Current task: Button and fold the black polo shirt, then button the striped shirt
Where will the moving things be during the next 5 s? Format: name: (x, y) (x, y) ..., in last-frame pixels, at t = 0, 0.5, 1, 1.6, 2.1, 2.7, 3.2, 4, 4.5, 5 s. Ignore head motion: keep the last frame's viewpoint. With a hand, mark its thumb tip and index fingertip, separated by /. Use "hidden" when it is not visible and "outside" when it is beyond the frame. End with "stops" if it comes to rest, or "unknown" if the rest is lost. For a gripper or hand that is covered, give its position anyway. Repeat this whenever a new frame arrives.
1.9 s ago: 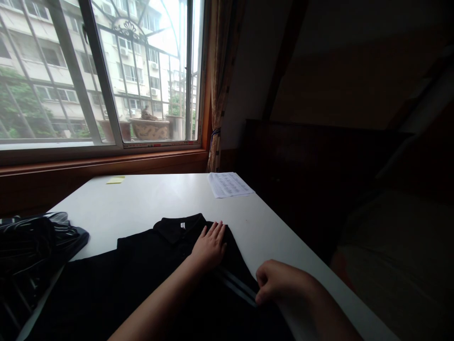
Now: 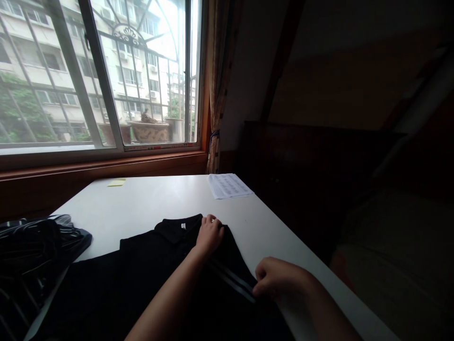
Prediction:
black polo shirt: (177, 292) (178, 292) (178, 294) (179, 298) (179, 304) (179, 318) (179, 318) (179, 318) (179, 318) (170, 332)
left hand: (225, 229)/(222, 224) (226, 226)/(223, 212) (228, 225)/(228, 215) (239, 246)/(234, 228) (251, 272)/(248, 248) (264, 328)/(264, 287) (259, 328)/(260, 287) (190, 336)/(205, 290) (88, 278)/(96, 254) (77, 276)/(81, 253)
right hand: (258, 296)/(265, 292) (258, 297)/(265, 291) (259, 300)/(265, 293) (259, 300)/(265, 293) (256, 242)/(266, 258) stops

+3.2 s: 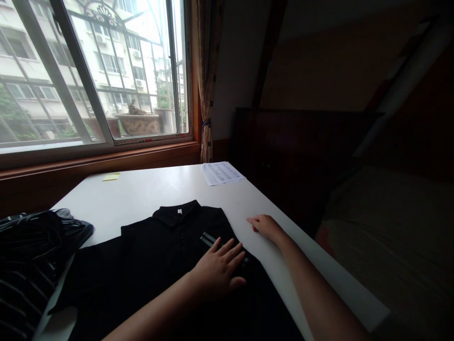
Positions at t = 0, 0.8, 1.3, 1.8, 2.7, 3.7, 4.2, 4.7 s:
black polo shirt: (179, 280) (179, 280) (179, 280) (172, 290) (166, 293) (164, 296) (172, 291) (159, 299)
left hand: (246, 282)/(248, 253) (189, 294)/(200, 258) (95, 260)/(99, 240) (85, 258)/(85, 239) (104, 289)/(124, 273) (84, 318)/(77, 319) unknown
right hand: (247, 218)/(254, 230) (248, 219)/(255, 230) (247, 220)/(256, 231) (247, 220)/(255, 230) (247, 219)/(255, 229) (124, 236)/(129, 219) (135, 230)/(137, 217) (126, 259)/(132, 224)

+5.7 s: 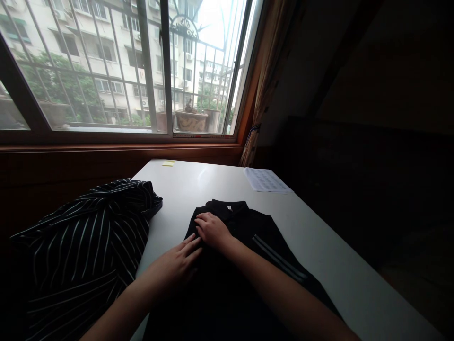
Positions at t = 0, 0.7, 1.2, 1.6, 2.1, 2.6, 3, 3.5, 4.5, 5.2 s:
left hand: (195, 267)/(206, 251) (221, 312)/(215, 260) (225, 303)/(224, 262) (209, 312)/(218, 271) (196, 253)/(199, 241) (214, 268)/(211, 242) (224, 234)/(216, 230) (220, 218)/(214, 206) (218, 217)/(212, 205) (213, 218)/(210, 208)
right hand: (197, 226)/(193, 222) (198, 216)/(193, 207) (201, 215)/(196, 207) (199, 219)/(196, 210) (206, 211)/(201, 207) (222, 200)/(216, 198) (233, 199)/(228, 196) (255, 195)/(248, 193) (262, 209)/(256, 208) (245, 221)/(245, 212)

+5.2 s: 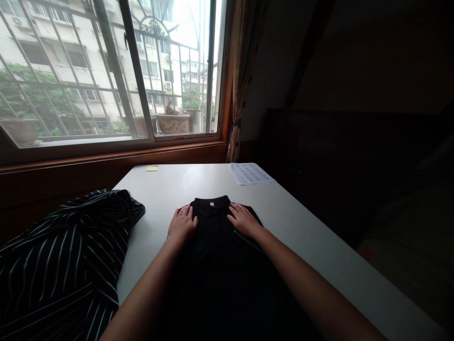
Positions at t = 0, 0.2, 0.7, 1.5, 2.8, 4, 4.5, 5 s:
left hand: (196, 217)/(193, 207) (197, 219)/(193, 208) (196, 218)/(192, 207) (207, 248)/(204, 229) (200, 227)/(195, 214) (196, 222)/(197, 211) (199, 245)/(200, 227) (198, 245)/(202, 228)
right hand: (228, 216)/(228, 207) (228, 217)/(228, 207) (228, 217)/(228, 206) (238, 225)/(236, 212) stops

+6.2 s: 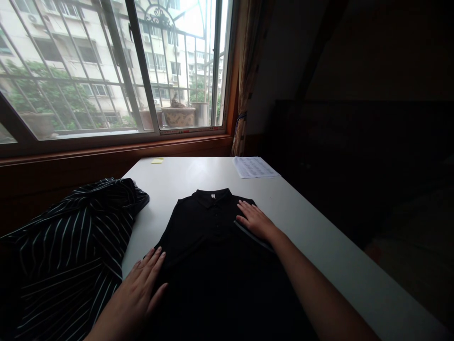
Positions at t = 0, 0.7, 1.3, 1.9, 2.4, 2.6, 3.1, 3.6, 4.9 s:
left hand: (166, 287)/(168, 255) (200, 227)/(198, 213) (198, 210)/(193, 200) (200, 214)/(200, 203) (199, 213)/(199, 203) (199, 213)/(199, 203) (199, 213)/(198, 203) (199, 213)/(198, 203) (195, 207)/(193, 199)

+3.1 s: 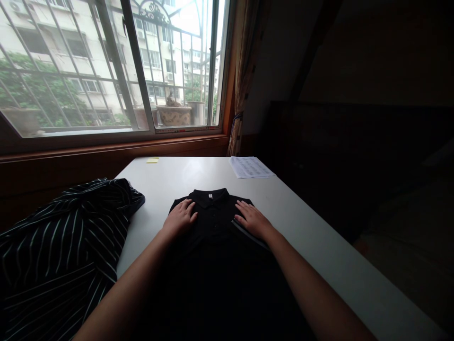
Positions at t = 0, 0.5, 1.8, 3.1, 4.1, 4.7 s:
black polo shirt: (214, 269) (214, 269) (213, 265) (202, 235) stops
left hand: (197, 213)/(195, 203) (197, 213)/(195, 203) (192, 207)/(191, 199) (185, 192)/(182, 186) (192, 199)/(194, 189) (216, 245)/(222, 224)
right hand: (236, 216)/(235, 205) (236, 216)/(235, 205) (238, 208)/(237, 201) (222, 191)/(223, 184) stops

